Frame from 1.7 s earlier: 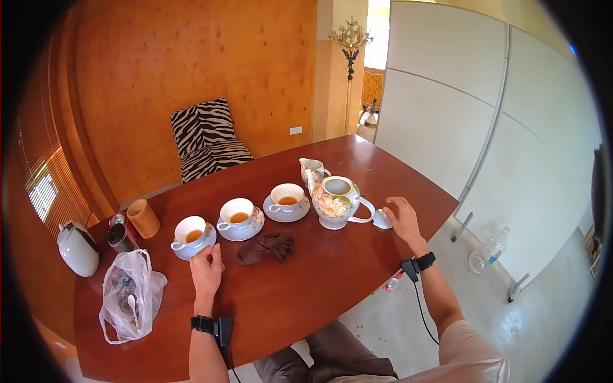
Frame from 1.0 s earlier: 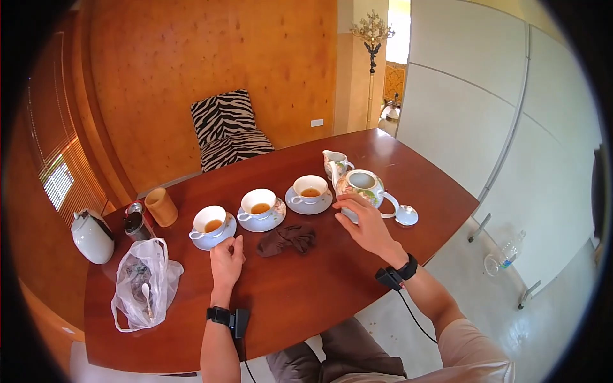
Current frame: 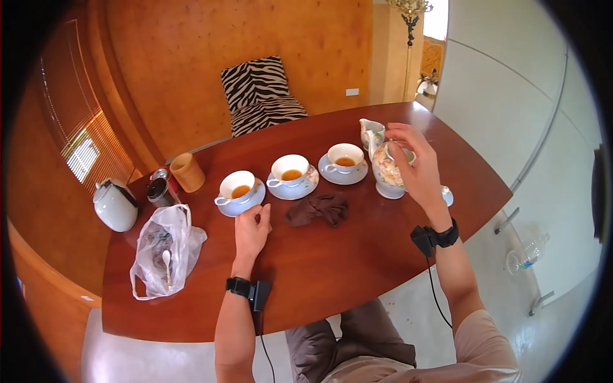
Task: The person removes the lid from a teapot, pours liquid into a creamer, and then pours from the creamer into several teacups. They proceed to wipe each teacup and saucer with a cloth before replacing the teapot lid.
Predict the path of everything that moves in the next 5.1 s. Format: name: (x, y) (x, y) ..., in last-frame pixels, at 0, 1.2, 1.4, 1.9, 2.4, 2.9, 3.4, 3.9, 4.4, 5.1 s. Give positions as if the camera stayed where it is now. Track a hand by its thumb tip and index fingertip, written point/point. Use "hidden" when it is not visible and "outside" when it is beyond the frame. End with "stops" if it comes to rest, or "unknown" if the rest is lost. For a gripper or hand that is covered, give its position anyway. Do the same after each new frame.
white floral teacup: (239, 189) (239, 189) (239, 188) (307, 135) (393, 128) (417, 122) (319, 122) (237, 187) (245, 182) (245, 182)
left hand: (269, 206)/(265, 222) (218, 197)/(221, 206) (215, 197)/(218, 202) (272, 139)/(274, 144) (371, 122)/(366, 124) (397, 124)/(399, 119) (289, 130)/(291, 136) (214, 195)/(218, 200) (231, 191)/(225, 187) (272, 173)/(273, 176)
right hand: (391, 144)/(390, 134) (344, 195)/(340, 193) (345, 193)/(340, 192) (345, 198)/(339, 197) (340, 201)/(335, 202) (340, 202)/(335, 203) (344, 196)/(339, 197) stops

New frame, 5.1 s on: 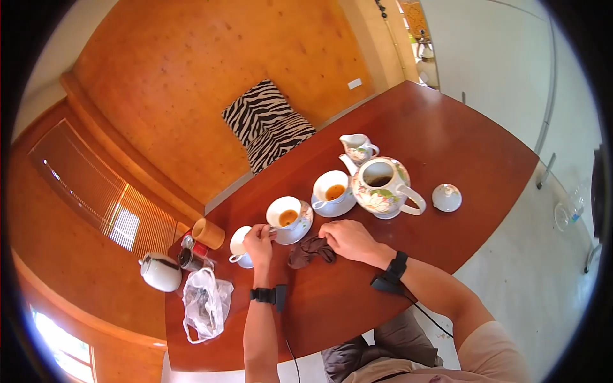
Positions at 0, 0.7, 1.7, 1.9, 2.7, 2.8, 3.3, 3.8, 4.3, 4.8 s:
white floral teacup: (285, 214) (354, 158) (285, 182) (270, 213) (282, 217) stops
left hand: (266, 225)/(269, 227) (326, 167)/(324, 167) (264, 200)/(267, 201) (254, 229)/(258, 230) (268, 231)/(272, 232) (268, 231)/(272, 232) (264, 236)/(264, 236) (291, 235)/(292, 236) (304, 219)/(304, 219) (291, 204)/(295, 207)

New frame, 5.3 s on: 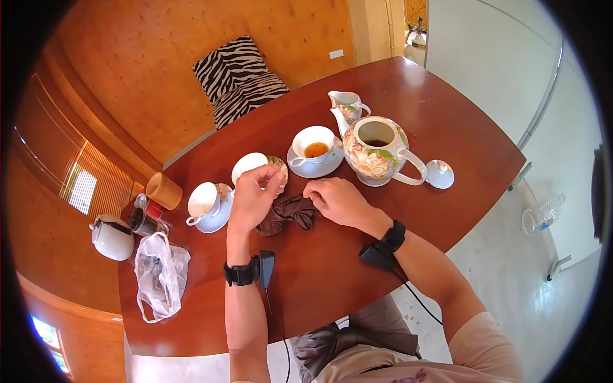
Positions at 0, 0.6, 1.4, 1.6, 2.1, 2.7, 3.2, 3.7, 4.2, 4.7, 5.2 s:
white floral teacup: (314, 146) (314, 146) (314, 146) (314, 146) (314, 146) (314, 146) (314, 146) (314, 147) (338, 115) (384, 98) (401, 86)
floral porcelain teapot: (376, 149) (376, 149) (376, 149) (376, 149) (376, 149) (377, 150) (385, 152) (386, 139) stops
left hand: (281, 173)/(284, 178) (275, 174)/(276, 178) (277, 176)/(278, 180) (270, 170)/(271, 174) (295, 160)/(293, 164) (296, 159)/(289, 161) (295, 157)/(293, 164) (292, 155)/(294, 161) (307, 123)/(307, 128) (364, 102)/(360, 97) (382, 101)/(385, 91)
right hand: (313, 195)/(311, 194) (314, 193)/(310, 191) (313, 197)/(309, 195) (312, 197)/(309, 196) (331, 194)/(334, 193) (420, 169)/(424, 175) (433, 166)/(423, 185) (434, 152)/(428, 166) (420, 209)/(422, 201) (422, 209)/(421, 207) (423, 209)/(422, 207)

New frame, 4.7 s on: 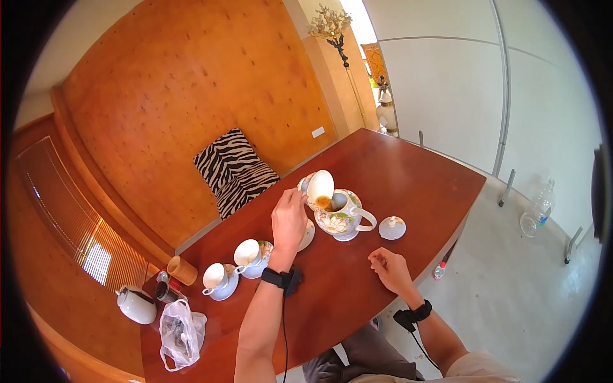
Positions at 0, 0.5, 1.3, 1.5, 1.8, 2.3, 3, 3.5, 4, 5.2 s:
white floral teacup: (319, 190) (330, 177) (290, 224) stops
left hand: (303, 197)/(301, 195) (317, 192)/(316, 186) (272, 230)/(276, 233) (272, 233)/(276, 236) (273, 236)/(276, 238) (237, 269)/(239, 269) (221, 280)/(228, 282) (217, 280)/(224, 281) (223, 280)/(230, 283) (229, 280)/(236, 284)
right hand: (373, 260)/(373, 258) (373, 260)/(373, 259) (373, 260)/(373, 259) (373, 259)/(372, 259) (373, 260)/(373, 259) (374, 260)/(373, 260) (380, 237)/(382, 226) (368, 216)/(366, 223) (367, 207)/(365, 214) (383, 214)/(389, 203)

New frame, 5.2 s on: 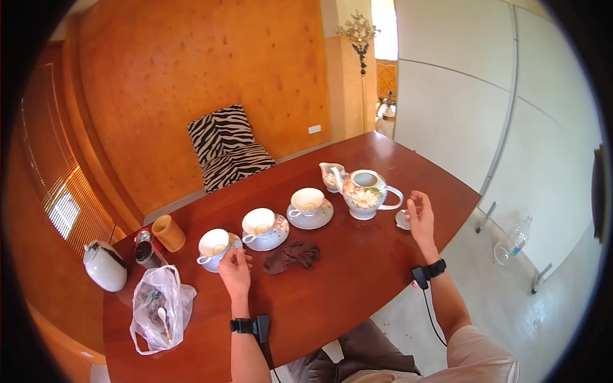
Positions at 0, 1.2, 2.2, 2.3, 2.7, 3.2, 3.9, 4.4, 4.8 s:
floral porcelain teapot: (364, 193) (365, 195) (362, 207) (362, 207) (362, 207) (362, 207) (378, 201) (378, 187) (378, 187)
porcelain teapot lid: (403, 220) (403, 220) (405, 219) (405, 219) (384, 183) (363, 190) (379, 183) (380, 171) (380, 171)
right hand: (410, 202)/(415, 194) (391, 192)/(393, 209) (410, 219)/(410, 211) (411, 216)/(410, 208) (390, 180)/(391, 172) (373, 188)/(378, 180) (412, 195)/(413, 217) (408, 184)/(406, 203) (392, 214)/(393, 211)

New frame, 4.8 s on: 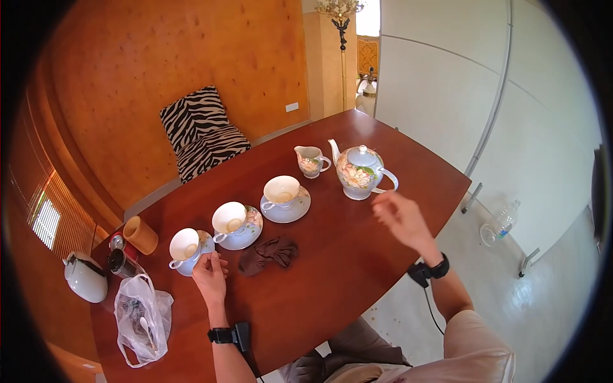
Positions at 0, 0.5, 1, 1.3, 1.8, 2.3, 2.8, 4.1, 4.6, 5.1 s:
white floral teacup: (186, 246) (186, 246) (186, 246) (186, 246) (186, 246) (186, 246) (187, 252) (197, 240) (185, 247) (189, 246)
dark brown cloth: (268, 255) (268, 255) (268, 255) (268, 255) (268, 255) (255, 257) (256, 249) (271, 247) (271, 245) (276, 232)
left hand: (214, 252)/(220, 258) (210, 254)/(215, 259) (205, 253)/(211, 257) (212, 254)/(218, 258) (203, 251)/(207, 253) (174, 261)/(173, 262) (172, 265)/(174, 267) (177, 257)/(183, 260) (171, 262)/(174, 262) (209, 242)/(204, 238)
right hand: (377, 208)/(378, 204) (293, 212)/(304, 220) (292, 221)/(303, 231) (291, 222)/(300, 230) (287, 233)/(285, 221) (260, 271)/(249, 253) (264, 255)/(258, 243) (265, 237)/(258, 224) (267, 233)/(260, 220) (275, 215)/(271, 207)

